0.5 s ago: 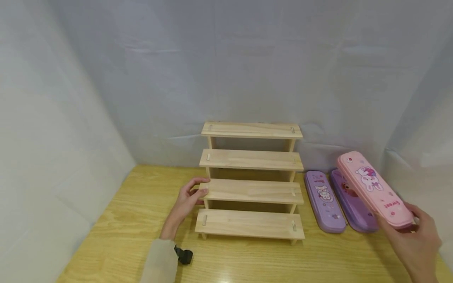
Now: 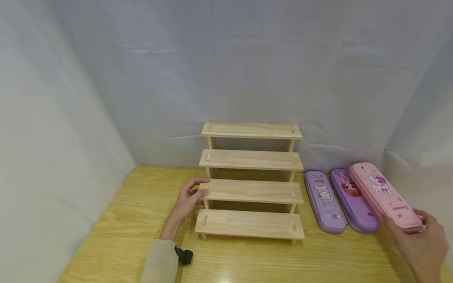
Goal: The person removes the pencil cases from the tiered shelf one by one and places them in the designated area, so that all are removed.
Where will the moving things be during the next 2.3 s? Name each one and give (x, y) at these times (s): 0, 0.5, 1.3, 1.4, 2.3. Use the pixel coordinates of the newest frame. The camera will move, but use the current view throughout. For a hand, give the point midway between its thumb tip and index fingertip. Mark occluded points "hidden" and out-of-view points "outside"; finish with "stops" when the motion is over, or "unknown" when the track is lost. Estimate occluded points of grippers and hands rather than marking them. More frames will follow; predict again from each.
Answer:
right hand: (393, 211) (396, 214) (385, 214) stops

